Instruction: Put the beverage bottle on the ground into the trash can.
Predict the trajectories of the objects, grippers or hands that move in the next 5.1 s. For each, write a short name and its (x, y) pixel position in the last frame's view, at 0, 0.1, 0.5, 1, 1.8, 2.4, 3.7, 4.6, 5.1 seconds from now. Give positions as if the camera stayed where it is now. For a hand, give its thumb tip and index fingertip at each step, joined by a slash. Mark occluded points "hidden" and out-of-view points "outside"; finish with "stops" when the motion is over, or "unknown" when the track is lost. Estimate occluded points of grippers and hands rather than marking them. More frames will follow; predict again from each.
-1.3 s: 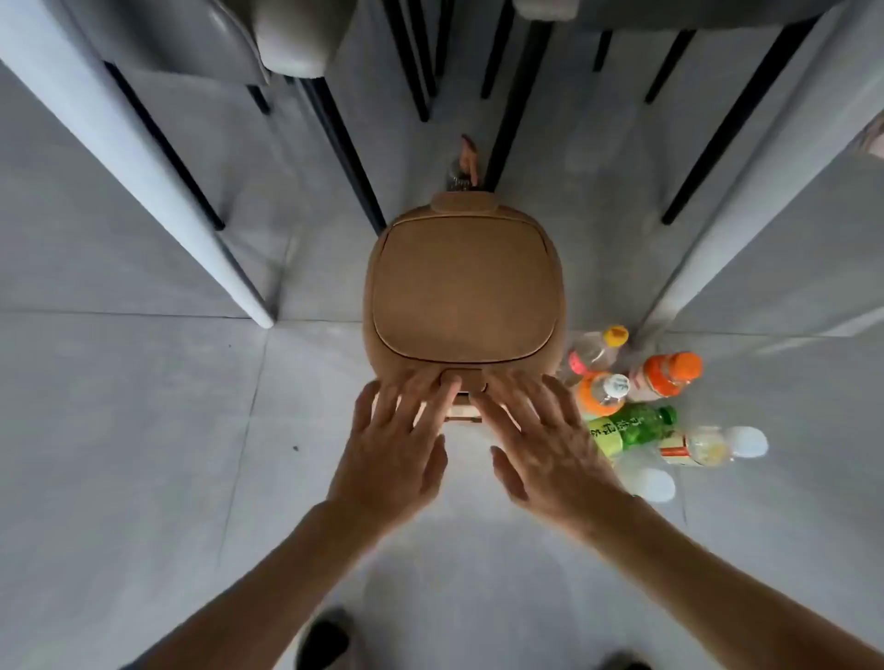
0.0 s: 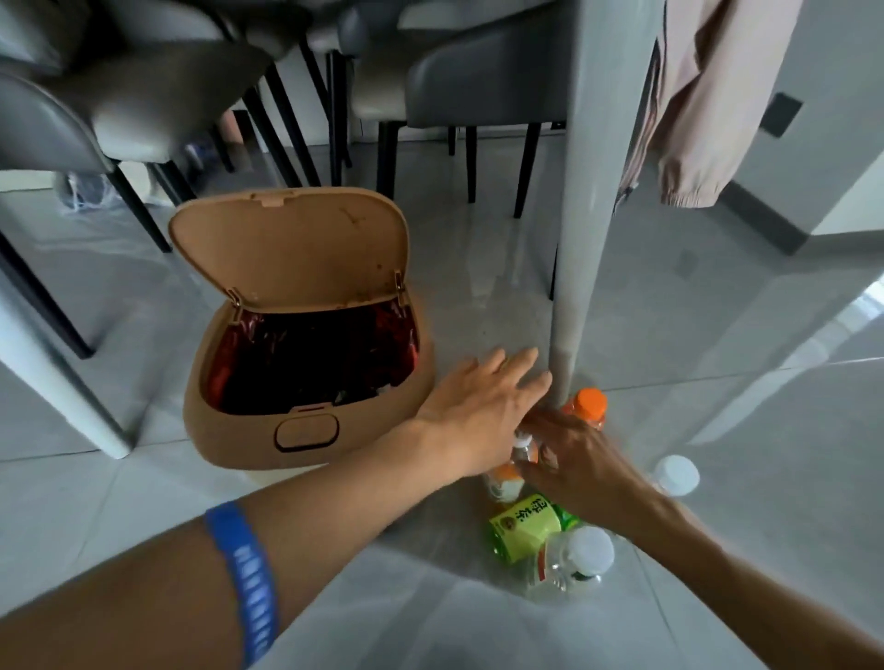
clear bottle with yellow cap and red label: hidden hidden hidden (262, 164) (284, 382) (295, 371) stops
orange-label bottle with white cap: (507, 474) (506, 471) (528, 446) (424, 248) (359, 359) (373, 352) stops
orange and white bottle with orange cap: (583, 412) (583, 412) (583, 412) (583, 412) (583, 412) (583, 412) (468, 227) (378, 384) (390, 375)
clear water bottle with green and red label: (566, 562) (566, 562) (566, 562) (566, 562) (566, 562) (566, 562) (253, 242) (260, 395) (252, 394)
left hand: (511, 418)/(544, 363) (503, 414)/(525, 380) (531, 386)/(543, 363) (220, 67)/(213, 15) (260, 330)/(269, 325) (492, 343)/(507, 329) (229, 170)/(226, 111) (250, 365)/(266, 354) (534, 413)/(548, 400)
right hand: (515, 460)/(503, 427) (522, 464)/(506, 429) (535, 400)/(540, 373) (418, 83)/(469, 56) (367, 320)/(362, 320) (536, 345)/(523, 337) (498, 122)/(534, 104) (379, 346)/(379, 357) (536, 381)/(536, 379)

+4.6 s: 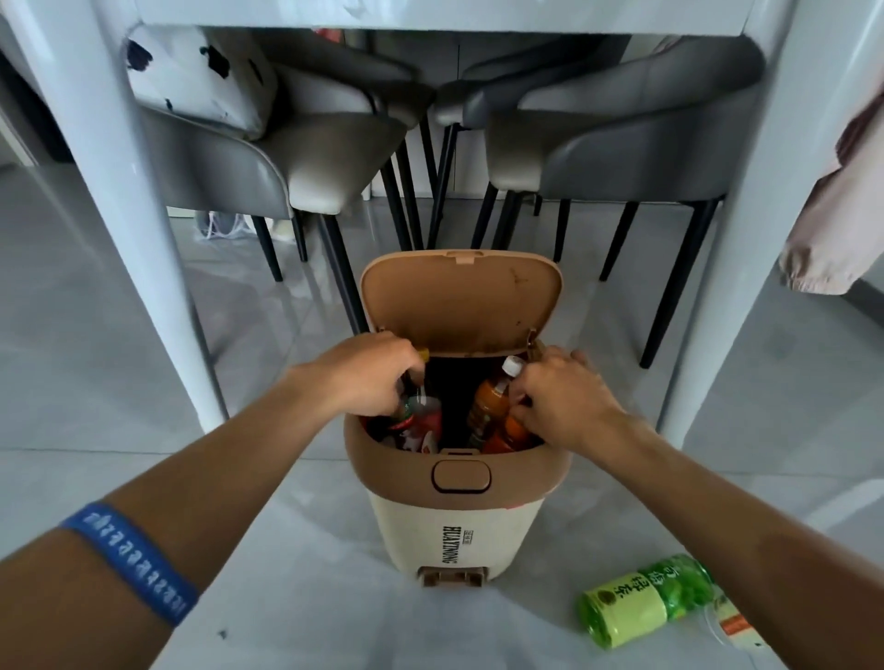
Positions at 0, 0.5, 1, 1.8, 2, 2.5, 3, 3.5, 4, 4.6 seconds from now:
clear bottle with yellow cap and red label: (424, 412) (424, 412) (424, 412) (424, 412) (424, 412) (424, 412) (424, 412) (412, 400) (418, 396) (396, 427)
green tea bottle: (645, 601) (645, 601) (692, 603) (756, 314) (556, 254) (451, 409) (465, 439) (462, 428) stops
clear bottle with cream and red label and white cap: (735, 622) (735, 622) (735, 622) (843, 282) (650, 281) (522, 355) (477, 360) (478, 379) (477, 362) (429, 397)
left hand: (400, 402)/(413, 393) (693, 493)/(704, 481) (692, 650)/(666, 567) (710, 403)/(718, 289) (544, 327)/(531, 221) (469, 403)/(459, 372) (453, 440)/(471, 419) (413, 388)/(422, 352) (440, 379)/(440, 347) (435, 404)/(427, 405)
right hand: (517, 400)/(515, 409) (676, 457)/(676, 454) (789, 590)/(776, 546) (837, 248)/outside (678, 228)/(737, 184) (535, 318)/(570, 282) (490, 337)/(514, 298) (487, 357)/(502, 333) (502, 346)/(516, 318) (502, 374)/(492, 355)

